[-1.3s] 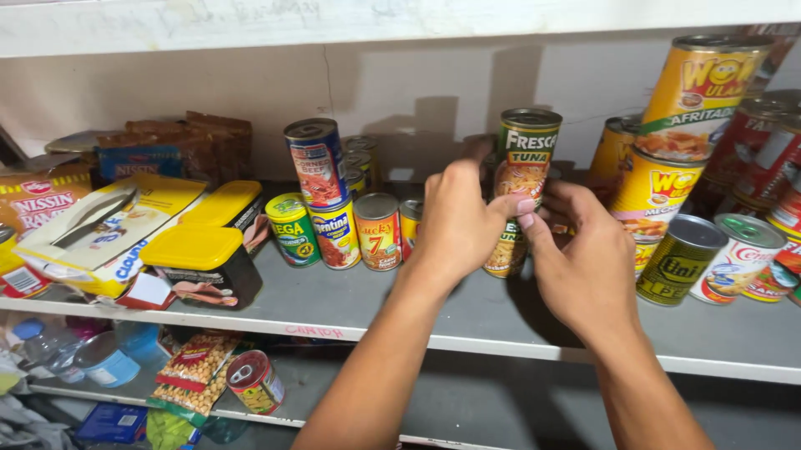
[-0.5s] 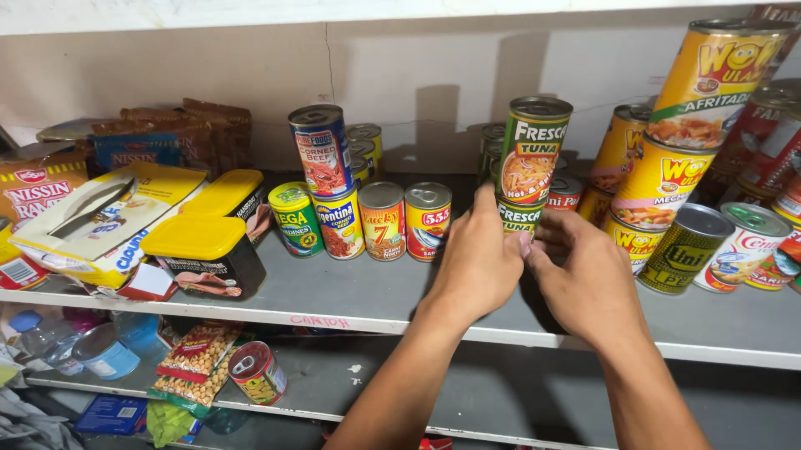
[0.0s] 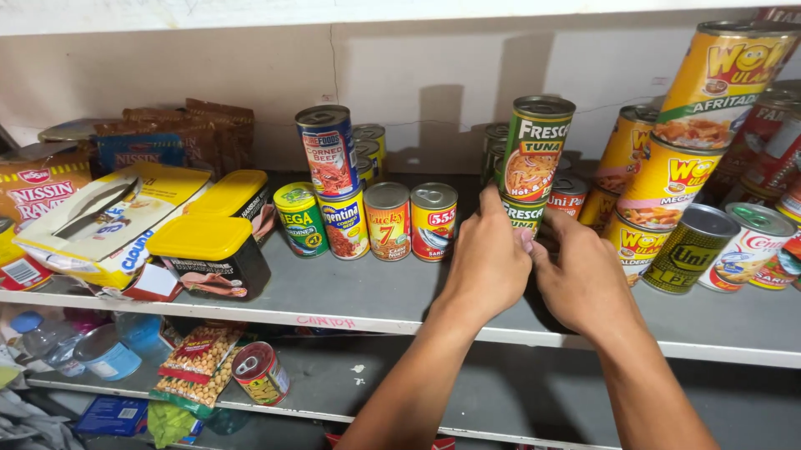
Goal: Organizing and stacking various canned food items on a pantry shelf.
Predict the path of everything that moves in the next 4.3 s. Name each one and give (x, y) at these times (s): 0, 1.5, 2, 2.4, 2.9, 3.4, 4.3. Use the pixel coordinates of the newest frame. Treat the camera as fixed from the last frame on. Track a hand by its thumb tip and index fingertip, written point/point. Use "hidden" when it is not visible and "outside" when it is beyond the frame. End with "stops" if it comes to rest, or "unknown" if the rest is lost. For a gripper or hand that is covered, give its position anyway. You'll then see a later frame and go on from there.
left hand: (522, 232)/(497, 193) (447, 67)/(464, 86) (456, 82)/(485, 101) (459, 83)/(495, 103) (458, 87)/(491, 114) (464, 88)/(487, 117) (444, 56)/(471, 67)
right hand: (527, 237)/(536, 218) (604, 68)/(504, 91) (571, 75)/(518, 103) (553, 70)/(513, 103) (550, 74)/(515, 106) (557, 73)/(516, 114) (575, 73)/(520, 104)

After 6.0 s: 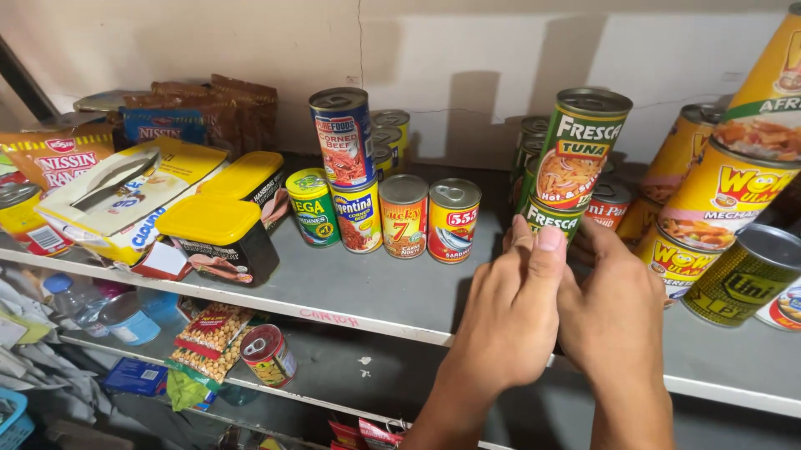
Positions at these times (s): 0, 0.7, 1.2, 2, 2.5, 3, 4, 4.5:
yellow Wow Ulam Afritada can: (773, 90) (773, 90) (773, 90) (773, 90) (773, 90) (773, 90) (773, 90) outside
left hand: (548, 230)/(529, 220) (343, 243)/(333, 235) (336, 234)/(328, 239) (346, 245)/(334, 255) (497, 317)/(486, 315) outside outside/(766, 71) outside
right hand: (546, 256)/(574, 220) (411, 268)/(454, 231) (403, 271)/(431, 262) (402, 267)/(421, 268) (602, 319)/(603, 305) outside outside outside

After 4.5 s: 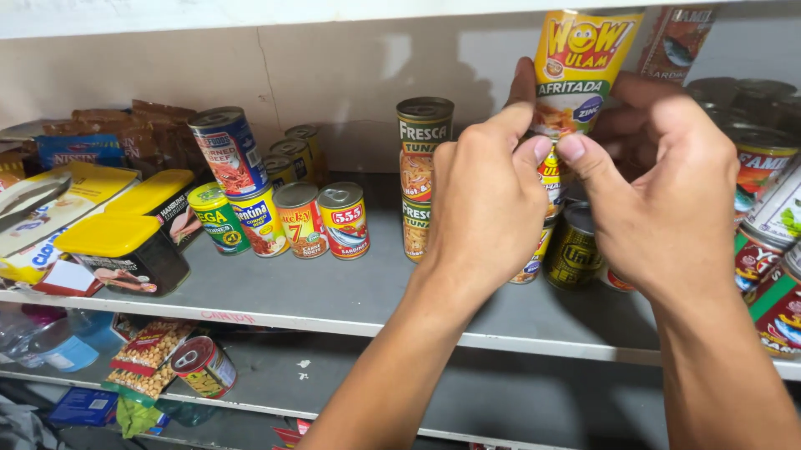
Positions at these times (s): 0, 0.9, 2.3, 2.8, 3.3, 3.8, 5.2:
yellow Wow Ulam Afritada can: (578, 72) (345, 203) (342, 190) stops
yellow Wow Ulam Mechado can: (548, 172) (355, 281) (350, 270) (358, 265) stops
yellow Wow Ulam Mechado can: (519, 149) (519, 149) (446, 186) (405, 247) stops
yellow Wow Ulam Caldereta can: (533, 254) (533, 254) (533, 254) (532, 241) (532, 227) (523, 230) (549, 202)
yellow Wow Ulam can: (498, 213) (498, 213) hidden hidden (514, 198) (516, 170) (502, 145)
left hand: (540, 142)/(533, 90) (313, 261)/(300, 202) (335, 258)/(285, 196) (370, 295)/(365, 276) (533, 283)/(531, 203) (522, 279)/(517, 210) (541, 216)/(533, 182)
right hand: (567, 141)/(598, 91) (340, 259)/(360, 208) (424, 198)/(459, 140) (424, 256)/(441, 206) (518, 200)/(539, 180) (505, 165)/(529, 155) (582, 110)/(543, 98)

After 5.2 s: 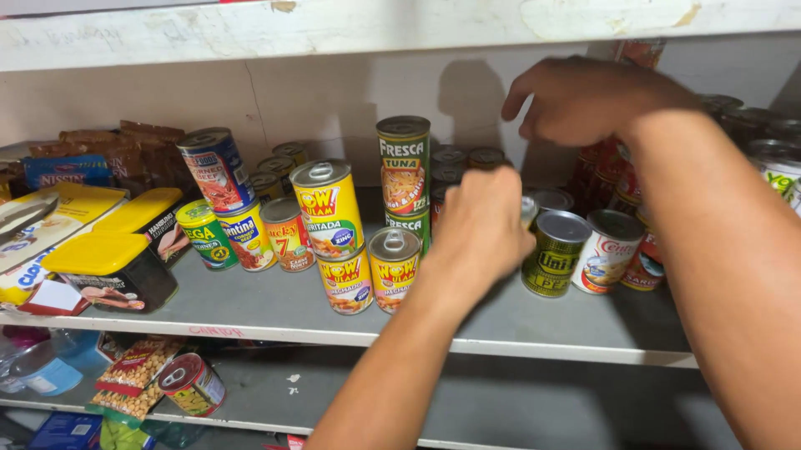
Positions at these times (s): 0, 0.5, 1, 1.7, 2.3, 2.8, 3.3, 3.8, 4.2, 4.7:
yellow Wow Ulam Mechado can: (394, 269) (394, 269) (394, 269) (394, 269) (394, 269) (394, 269) (394, 269) (379, 281) (411, 285) (496, 216)
yellow Wow Ulam Caldereta can: (523, 215) (497, 203) hidden hidden hidden hidden (462, 197) stops
left hand: (515, 229)/(506, 197) (504, 197)/(518, 127) (506, 163)/(505, 155) (508, 160)/(504, 149) (510, 161)/(511, 152) (524, 159)/(532, 125) (278, 256)/(249, 222) (345, 275)/(285, 216) (345, 267)/(302, 224) (347, 250)/(321, 237)
right hand: (548, 128)/(513, 118) (542, 130)/(526, 124) (526, 174)/(529, 160) (510, 177)/(510, 166) (508, 155)/(500, 162) (546, 156)/(514, 132) (409, 263)/(415, 216) (369, 298)/(406, 234) (402, 308)/(424, 230) (504, 227)/(520, 161)

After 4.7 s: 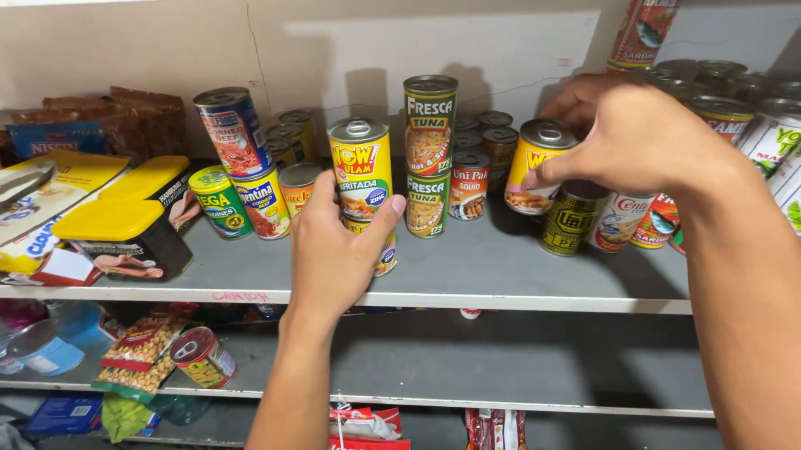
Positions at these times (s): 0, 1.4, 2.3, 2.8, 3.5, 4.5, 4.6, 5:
yellow Wow Ulam Afritada can: (362, 169) (505, 162) (513, 158) (516, 155) (569, 127) (538, 154) (530, 169) (510, 230)
yellow Wow Ulam Mechado can: (374, 244) (492, 235) (495, 229) (500, 227) (508, 217) (458, 171) (457, 173) (490, 162)
yellow Wow Ulam Mechado can: (539, 167) (524, 90) (519, 93) (513, 100) stops
left hand: (398, 199)/(368, 189) (531, 206)/(502, 180) (539, 204)/(490, 177) (539, 200)/(500, 182) (541, 238)/(502, 193) (491, 175)/(453, 135) (491, 176)/(454, 139) (530, 170)/(491, 133)
right hand: (543, 179)/(556, 118) (517, 101)/(557, 36) (512, 104)/(530, 53) (546, 93)/(539, 83) (557, 140)/(589, 75) (531, 156)/(554, 105) (522, 183)/(525, 137) (509, 245)/(520, 192)

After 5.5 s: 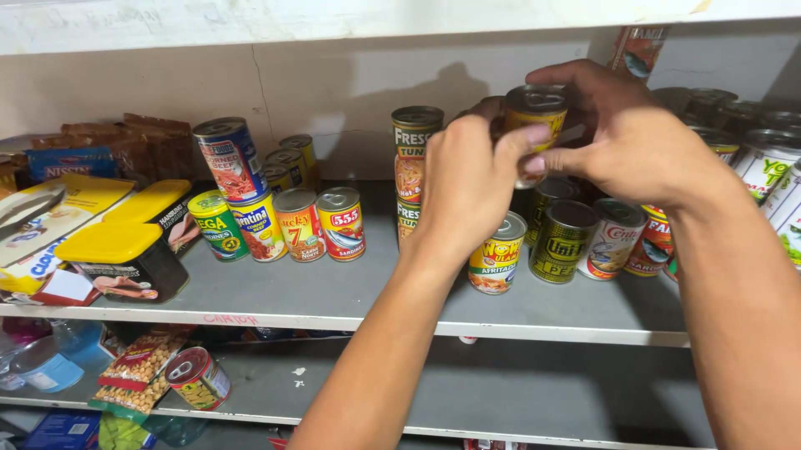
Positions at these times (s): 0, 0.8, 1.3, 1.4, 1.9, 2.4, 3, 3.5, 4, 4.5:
yellow Wow Ulam Afritada can: (497, 254) (513, 240) (513, 239) (512, 239) (514, 237) (506, 237) (508, 241) (517, 154) (509, 71) (488, 84)
yellow Wow Ulam Mechado can: (533, 131) (529, 157) (536, 130) (534, 132) (525, 146) (549, 129) (541, 91) (524, 92) hidden hidden
left hand: (541, 127)/(524, 123) (534, 258)/(500, 209) (533, 260)/(489, 209) (532, 262)/(490, 212) (534, 259)/(490, 207) (526, 257)/(482, 204) (531, 262)/(484, 206) (549, 170)/(492, 117) (545, 86)/(475, 29) (524, 100)/(452, 45)
right hand: (534, 170)/(529, 85) (533, 177)/(538, 108) (536, 155)/(538, 97) (534, 155)/(538, 97) (530, 168)/(527, 109) (549, 145)/(551, 90) (533, 112)/(538, 68) (519, 122)/(523, 76) (508, 104)/(498, 93) (507, 77)/(479, 88)

